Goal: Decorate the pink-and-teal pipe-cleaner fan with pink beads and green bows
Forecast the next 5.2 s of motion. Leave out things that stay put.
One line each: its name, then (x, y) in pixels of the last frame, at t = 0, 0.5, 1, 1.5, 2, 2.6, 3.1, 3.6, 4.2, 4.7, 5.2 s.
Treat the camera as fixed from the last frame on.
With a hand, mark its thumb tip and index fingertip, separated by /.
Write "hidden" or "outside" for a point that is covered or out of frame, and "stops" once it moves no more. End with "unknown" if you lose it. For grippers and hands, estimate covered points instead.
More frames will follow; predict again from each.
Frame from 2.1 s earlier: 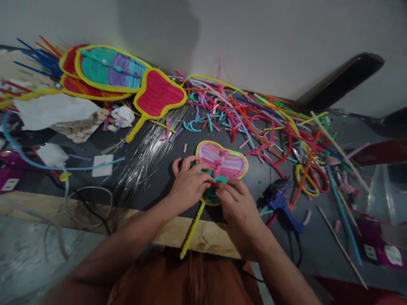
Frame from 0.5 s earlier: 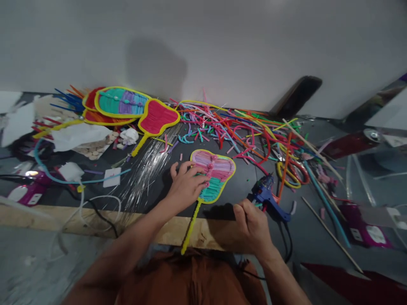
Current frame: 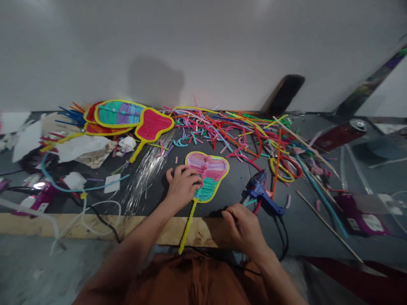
pink-and-teal pipe-cleaner fan: (205, 175) (203, 176) (203, 176) (203, 176) (203, 176) (203, 176) (206, 171) (208, 166) stops
short teal pipe cleaner: (251, 202) (251, 202) (251, 202) (251, 202) (251, 202) (251, 202) (251, 202) (251, 202) (239, 208) (237, 167) (237, 167)
left hand: (199, 184)/(202, 184) (176, 195)/(177, 185) (157, 159)/(157, 157) (150, 150)/(150, 150) (137, 163)/(141, 155) (183, 219)/(180, 223) unknown
right hand: (226, 212)/(226, 219) (242, 212)/(253, 232) (238, 220)/(232, 211) (228, 224)/(218, 219) (254, 214)/(250, 204) (266, 195)/(264, 186) (316, 210)/(306, 206) (261, 204)/(255, 201) (251, 203)/(242, 205) (200, 135)/(197, 136) (186, 121)/(189, 124)

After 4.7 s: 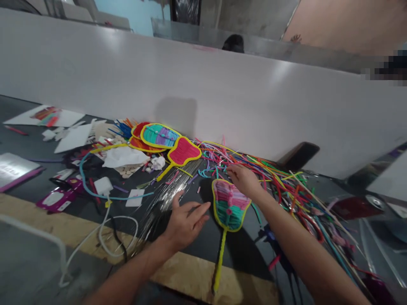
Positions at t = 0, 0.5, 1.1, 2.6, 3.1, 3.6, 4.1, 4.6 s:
short pink pipe cleaner: hidden hidden hidden (235, 257) (244, 263) (250, 257) stops
left hand: (205, 215)/(211, 206) (200, 212)/(206, 207) (200, 215)/(208, 212) (231, 248)/(228, 252) (237, 268)/(234, 278) (242, 257)/(238, 261) (240, 262)/(237, 272) (238, 257)/(235, 260)
right hand: (230, 171)/(226, 171) (214, 153)/(215, 156) (208, 156)/(211, 159) (246, 260)/(238, 255) (245, 262)/(239, 265) (245, 260)/(241, 266) (249, 258)/(244, 264) (249, 257)/(244, 261)

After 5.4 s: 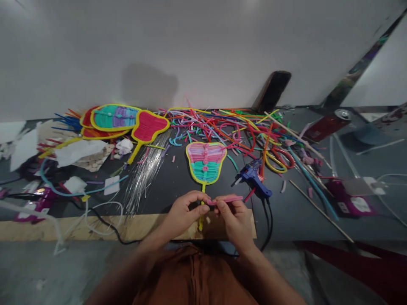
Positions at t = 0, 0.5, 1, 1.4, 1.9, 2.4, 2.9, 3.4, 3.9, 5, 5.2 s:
short pink pipe cleaner: (223, 200) (219, 205) (218, 206) (221, 200) (217, 206) (216, 203) (216, 202) (215, 204) (216, 204) (211, 202) (211, 204)
left hand: (208, 205)/(210, 205) (205, 210)/(207, 216) (204, 203)/(206, 208) (207, 205)/(210, 204) (203, 203)/(206, 210) (207, 200)/(208, 205) (208, 204)/(210, 204) (203, 204)/(209, 209) (206, 203)/(208, 210) (208, 205)/(211, 203) (205, 201)/(208, 207)
right hand: (219, 200)/(217, 203) (213, 208)/(212, 211) (213, 207)/(212, 210) (216, 202)/(215, 204) (215, 206)/(213, 211) (216, 203)/(214, 206) (215, 202)/(214, 206) (214, 204)/(213, 208) (214, 205)/(214, 208) (216, 202)/(214, 205) (214, 206)/(212, 208)

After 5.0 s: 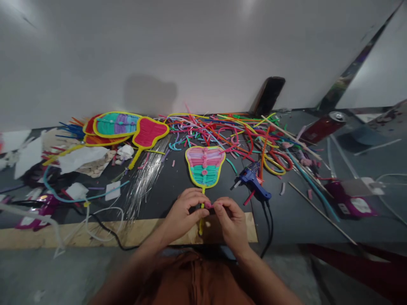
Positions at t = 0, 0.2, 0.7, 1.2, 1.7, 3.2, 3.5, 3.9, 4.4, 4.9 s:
left hand: (208, 208)/(211, 207) (204, 205)/(208, 211) (207, 206)/(210, 204) (201, 207)/(207, 210) (205, 205)/(208, 209) (204, 206)/(207, 211) (209, 202)/(212, 204) (208, 202)/(211, 207) (204, 206)/(210, 210) (201, 197)/(202, 199)
right hand: (216, 206)/(214, 209) (214, 210)/(212, 211) (218, 205)/(216, 208) (213, 207)/(211, 213) (214, 210)/(210, 213) (212, 207)/(212, 214) (217, 201)/(215, 208) (215, 204)/(214, 211) (213, 206)/(211, 214) (209, 198)/(206, 202)

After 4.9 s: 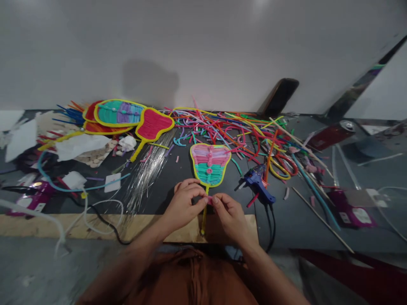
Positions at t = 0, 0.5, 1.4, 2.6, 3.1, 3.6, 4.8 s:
short pink pipe cleaner: (210, 199) (209, 180) (205, 183) (207, 190) (207, 190) (210, 188) (208, 180)
blue hot glue gun: (256, 182) (256, 182) (267, 177) (236, 200) (237, 201) (240, 201) (254, 192)
left hand: (206, 196)/(207, 198) (207, 179)/(204, 183) (203, 183)/(205, 184) (203, 190)/(204, 187) (205, 190)/(204, 189) (206, 190)/(210, 192) (206, 179)/(203, 181)
right hand: (215, 198)/(211, 202) (247, 202)/(242, 199) (268, 184)/(270, 173) (231, 208)/(225, 198) (231, 210)/(227, 193) (234, 209)/(229, 194) (251, 198)/(245, 205)

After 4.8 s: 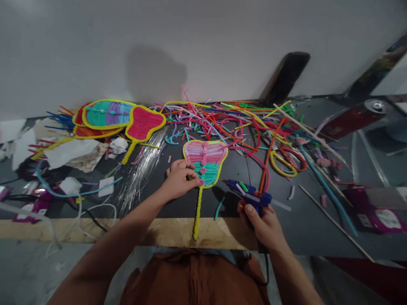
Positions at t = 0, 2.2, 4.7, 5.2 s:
blue hot glue gun: (249, 196) (291, 204) (294, 194) (304, 192)
left hand: (199, 180)/(197, 183) (191, 199)/(195, 187) unknown
right hand: (245, 203)/(240, 209) (281, 212)/(318, 188) (293, 217)/(288, 196) (281, 197)/(286, 182)

